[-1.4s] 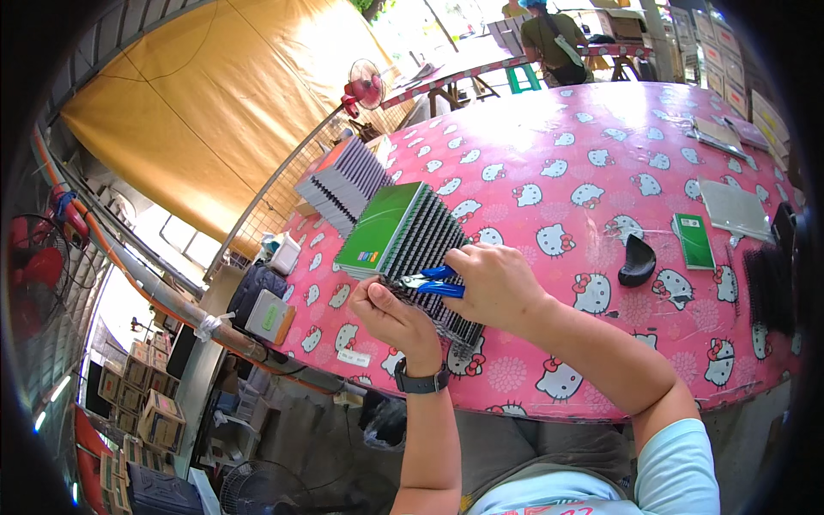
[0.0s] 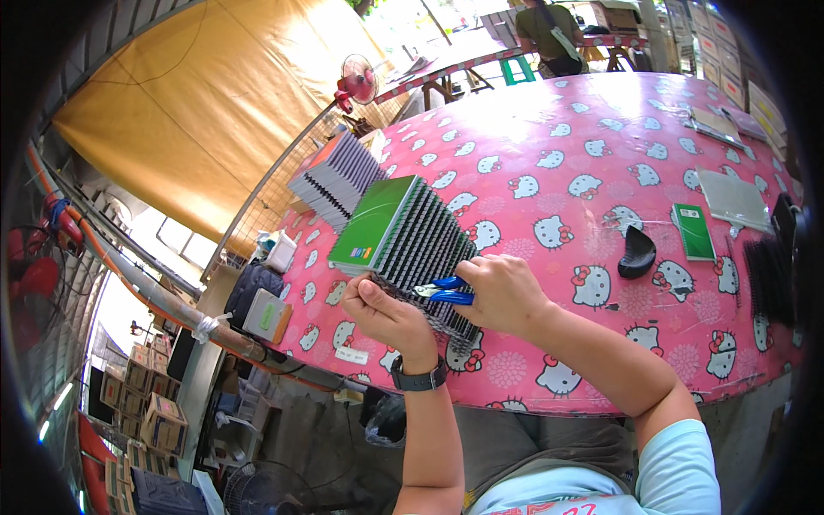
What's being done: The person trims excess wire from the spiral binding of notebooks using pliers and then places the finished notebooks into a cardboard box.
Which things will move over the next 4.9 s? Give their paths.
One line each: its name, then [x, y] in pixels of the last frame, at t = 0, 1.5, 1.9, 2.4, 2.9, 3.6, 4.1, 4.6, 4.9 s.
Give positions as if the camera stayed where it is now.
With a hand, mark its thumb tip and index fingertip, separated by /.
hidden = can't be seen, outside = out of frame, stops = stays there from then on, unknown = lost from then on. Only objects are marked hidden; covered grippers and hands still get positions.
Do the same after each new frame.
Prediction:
blue-handled pliers: [442, 291] [449, 297] [454, 294] [460, 300] [463, 304] [513, 289] [540, 280] [548, 285] [484, 303]
bunch of black wire clippings: hidden [407, 308] [408, 307] [407, 307] [407, 308] [389, 341] hidden hidden hidden
left hand: [361, 284]/[367, 281] [387, 308]/[399, 306] [386, 306]/[397, 305] [383, 307]/[397, 306] [382, 307]/[398, 307] [368, 333]/[375, 330] [292, 427]/[299, 419] [373, 409]/[377, 405] [431, 347]/[411, 333]
right hand: [458, 306]/[469, 283] [466, 312]/[469, 280] [468, 308]/[478, 281] [475, 314]/[480, 286] [477, 318]/[485, 291] [516, 300]/[517, 278] [529, 288]/[530, 274] [538, 296]/[543, 283] [489, 315]/[487, 290]

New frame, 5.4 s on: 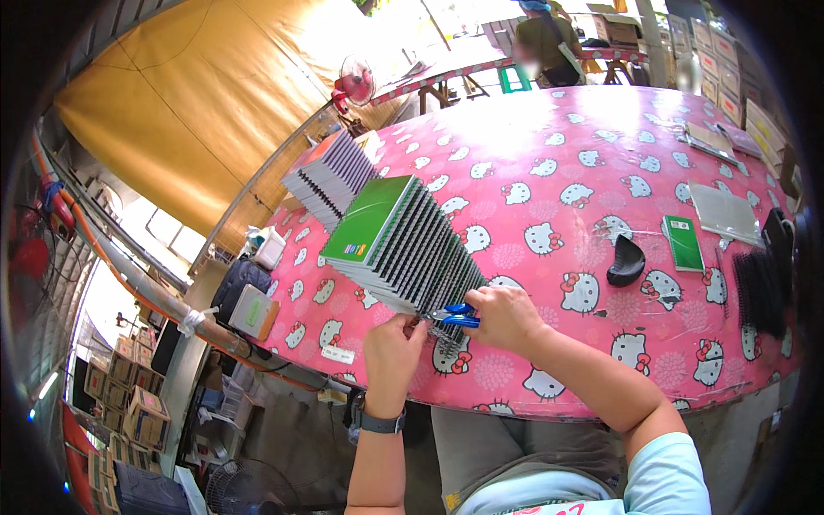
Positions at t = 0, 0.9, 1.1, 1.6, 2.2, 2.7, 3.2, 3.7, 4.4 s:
blue-handled pliers: [455, 315] [461, 319] [468, 317] [469, 318] [466, 324] [469, 328] [472, 331] [477, 332] [481, 332]
bunch of black wire clippings: hidden hidden hidden [413, 331] [421, 336] [428, 338] [433, 340] [433, 342] [434, 346]
left hand: [426, 322]/[414, 321] [430, 327]/[419, 323] [427, 329]/[418, 325] [426, 331]/[416, 330] [433, 336]/[423, 333] [442, 338]/[433, 338] [444, 340]/[436, 342] [444, 343]/[436, 339] [447, 347]/[439, 348]
right hand: [466, 326]/[478, 309] [473, 332]/[482, 312] [478, 328]/[487, 307] [480, 329]/[490, 308] [478, 330]/[487, 311] [482, 339]/[489, 317] [485, 343]/[492, 323] [490, 348]/[495, 325] [496, 339]/[499, 318]

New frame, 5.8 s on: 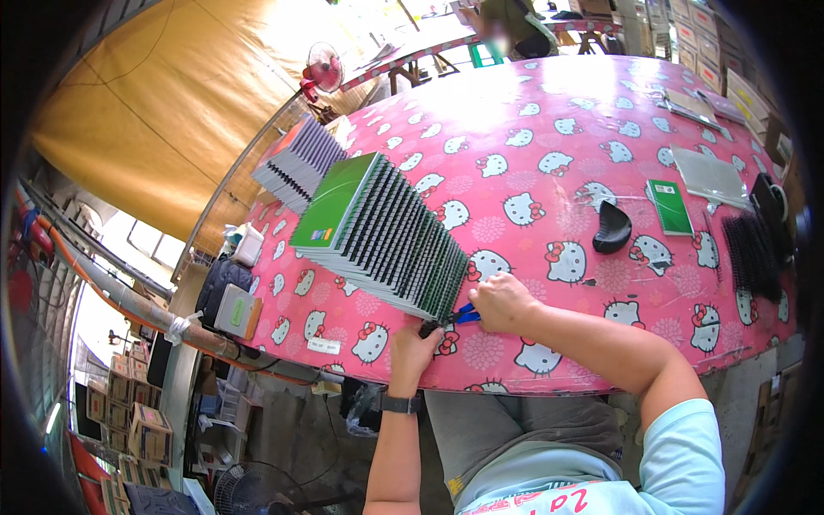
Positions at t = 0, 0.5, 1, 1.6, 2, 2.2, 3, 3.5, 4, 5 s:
blue-handled pliers: [463, 314] [464, 317] [568, 262] [535, 245] [492, 252] [482, 256] [424, 285] [364, 275] [363, 281] [369, 290]
single green notebook: [333, 201] [333, 201] [333, 201] [333, 201] [350, 196] [349, 196] [354, 186] stops
bunch of black wire clippings: [427, 330] [436, 330] [283, 419] hidden hidden hidden hidden hidden hidden hidden
left hand: [441, 329]/[433, 331] [447, 329]/[433, 326] [284, 407]/[278, 409] [391, 380]/[360, 372] [457, 327]/[397, 310] [449, 326]/[391, 308] [345, 186]/[296, 136] [376, 223]/[345, 159] [374, 224]/[343, 162] [373, 230]/[342, 162]
right hand: [486, 321]/[487, 305] [487, 315]/[488, 304] [557, 275]/[560, 258] [524, 223]/[516, 232] [481, 231]/[477, 247] [467, 235]/[470, 254] [425, 312]/[422, 261] [375, 289]/[360, 250] [376, 298]/[365, 258] [384, 308]/[370, 266]

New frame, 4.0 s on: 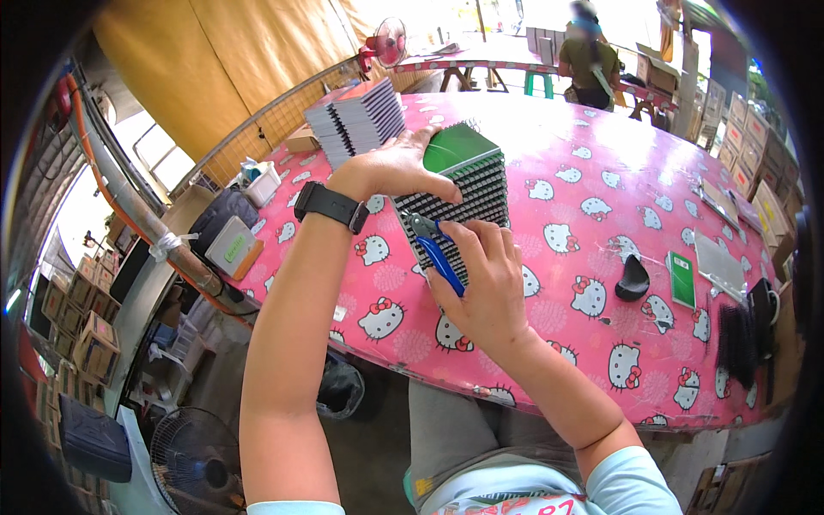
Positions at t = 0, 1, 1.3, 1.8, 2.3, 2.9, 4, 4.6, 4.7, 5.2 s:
blue-handled pliers: [435, 250] [438, 260] [443, 263] [442, 263] [438, 276] [447, 287] [443, 277] [445, 282] [444, 280] [449, 287]
right hand: [439, 271]/[448, 227] [444, 283]/[451, 236] [441, 278]/[444, 252] [443, 286]/[450, 237] [437, 277]/[429, 273] [444, 280]/[430, 280] [441, 301]/[454, 259] [443, 306]/[455, 264] [442, 305]/[454, 263] [446, 311]/[458, 271]

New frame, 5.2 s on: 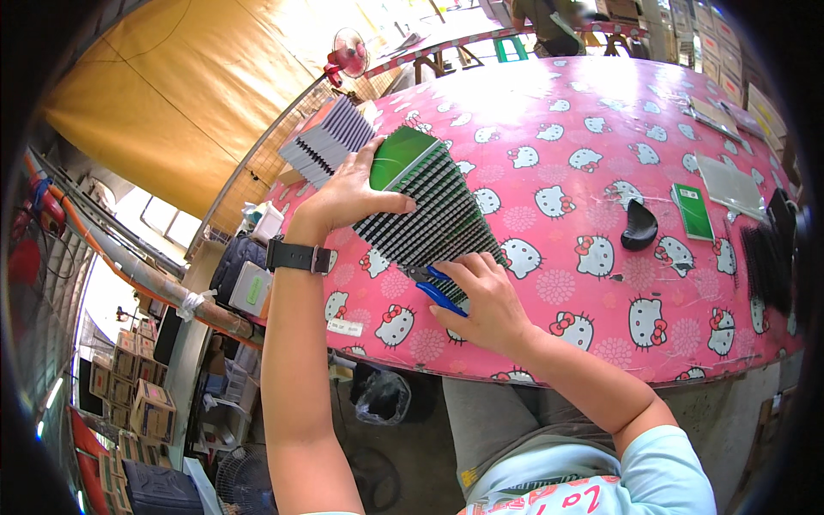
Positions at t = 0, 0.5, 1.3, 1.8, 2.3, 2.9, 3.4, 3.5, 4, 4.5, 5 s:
blue-handled pliers: [435, 286] [439, 291] [434, 288] [436, 288] [438, 286] [440, 288] [437, 286] [439, 289] [449, 293] [446, 297] [473, 316]
left hand: [408, 209]/[376, 140] [407, 208]/[376, 142] [405, 208]/[375, 141] [406, 207]/[375, 142] [411, 206]/[379, 141] [415, 205]/[379, 142] [413, 205]/[379, 143] [414, 205]/[379, 141] [391, 134]/[376, 131] [397, 141]/[384, 146] [397, 152]/[394, 132]
right hand: [437, 309]/[440, 269] [437, 308]/[440, 281] [443, 310]/[443, 271] [439, 305]/[441, 272] [447, 304]/[447, 267] [447, 304]/[447, 268] [447, 301]/[444, 267] [445, 302]/[445, 271] [450, 311]/[449, 272] [445, 303]/[437, 292] [471, 334]/[465, 302]

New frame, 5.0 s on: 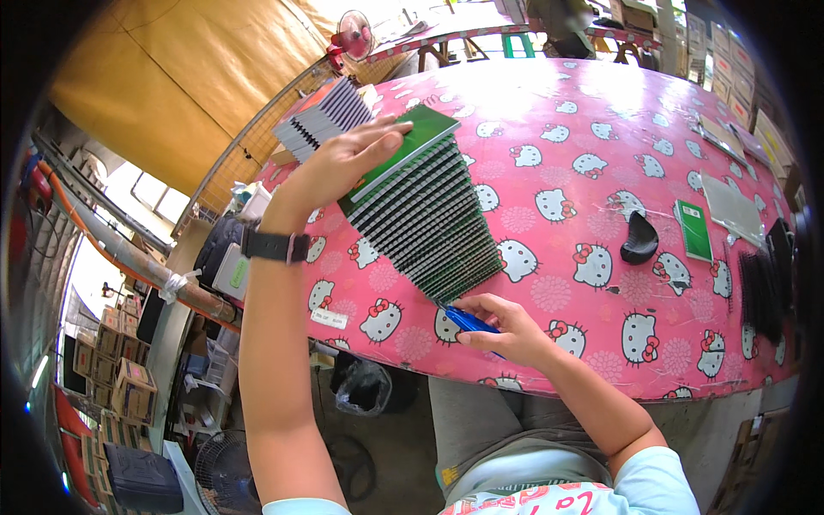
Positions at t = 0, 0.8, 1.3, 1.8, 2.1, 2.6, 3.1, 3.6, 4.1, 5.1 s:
blue-handled pliers: [465, 319] [471, 326] [471, 329] [447, 305] [437, 297] [441, 302] [444, 305] [442, 300] [447, 309] [450, 310]
left hand: [398, 139]/[395, 118] [394, 211]/[379, 118] [405, 175]/[373, 101] [413, 134]/[385, 131] stops
right hand: [461, 338]/[457, 303] [470, 344]/[464, 312] [466, 348]/[462, 312] [450, 323]/[446, 288] [443, 318]/[437, 284] [445, 318]/[442, 284] [441, 304]/[433, 292] [448, 318]/[443, 285] [451, 322]/[447, 290] [449, 318]/[445, 296]

